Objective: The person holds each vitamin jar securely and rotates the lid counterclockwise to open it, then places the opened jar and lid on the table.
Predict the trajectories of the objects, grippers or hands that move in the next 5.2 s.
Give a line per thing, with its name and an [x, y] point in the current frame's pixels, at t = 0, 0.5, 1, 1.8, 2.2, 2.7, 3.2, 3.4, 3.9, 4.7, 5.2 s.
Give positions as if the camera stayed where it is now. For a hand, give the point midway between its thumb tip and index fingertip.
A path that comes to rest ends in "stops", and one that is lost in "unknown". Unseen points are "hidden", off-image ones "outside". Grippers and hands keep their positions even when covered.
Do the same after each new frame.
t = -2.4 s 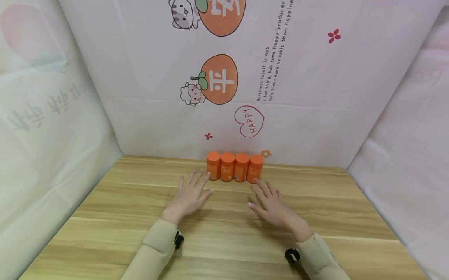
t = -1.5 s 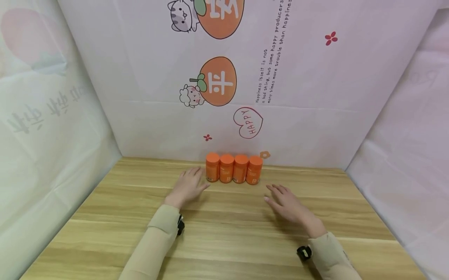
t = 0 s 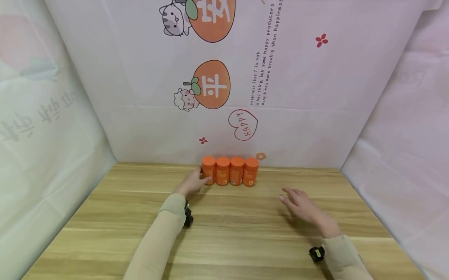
orange vitamin jar: [208, 173] [209, 173] [208, 173] [207, 177] [208, 179] [211, 182] [214, 186] [216, 187] [218, 189] [223, 191] [224, 193]
orange jar lid: [208, 161] [209, 161] [208, 163] [206, 165] [209, 167] [214, 170] [220, 174] [222, 176] [225, 179] [231, 184] [234, 188]
left hand: [212, 172] [214, 172] [214, 172] [212, 175] [214, 178] [216, 181] [220, 187] [221, 188] [223, 191] [227, 194] [229, 197]

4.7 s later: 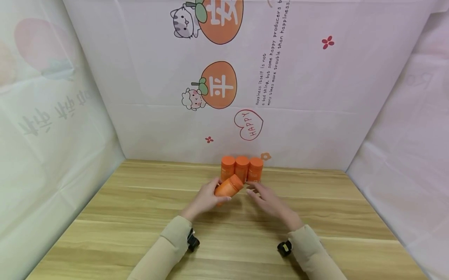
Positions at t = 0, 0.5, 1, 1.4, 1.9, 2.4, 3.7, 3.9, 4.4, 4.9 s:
orange vitamin jar: [228, 188] [229, 191] [231, 194] [232, 196] [232, 196] [233, 197] stops
orange jar lid: [236, 182] [239, 186] [242, 191] [243, 192] [243, 193] [245, 194] stops
left hand: [232, 192] [234, 195] [236, 198] [237, 200] stops
right hand: [250, 186] [247, 185] [244, 186] [243, 189] [243, 190] [245, 190] [245, 192] [244, 193] [246, 196] [247, 196]

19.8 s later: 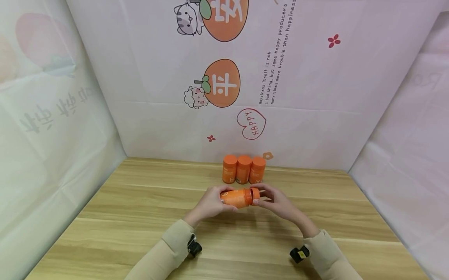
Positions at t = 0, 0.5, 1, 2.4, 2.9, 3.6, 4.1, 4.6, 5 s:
orange vitamin jar: [236, 198] [237, 197] [235, 195] [224, 188] [218, 186] [211, 183] [208, 181] [205, 179] [203, 177]
orange jar lid: [255, 196] [256, 195] [256, 194] [264, 195] [268, 194] [272, 193] [274, 192] [278, 191] [281, 189]
left hand: [242, 200] [241, 200] [239, 198] [229, 191] [224, 189] [217, 185] [214, 182] [211, 178] [207, 176]
right hand: [256, 194] [257, 194] [259, 194] [267, 193] [270, 194] [275, 192] [277, 192] [281, 190] [284, 188]

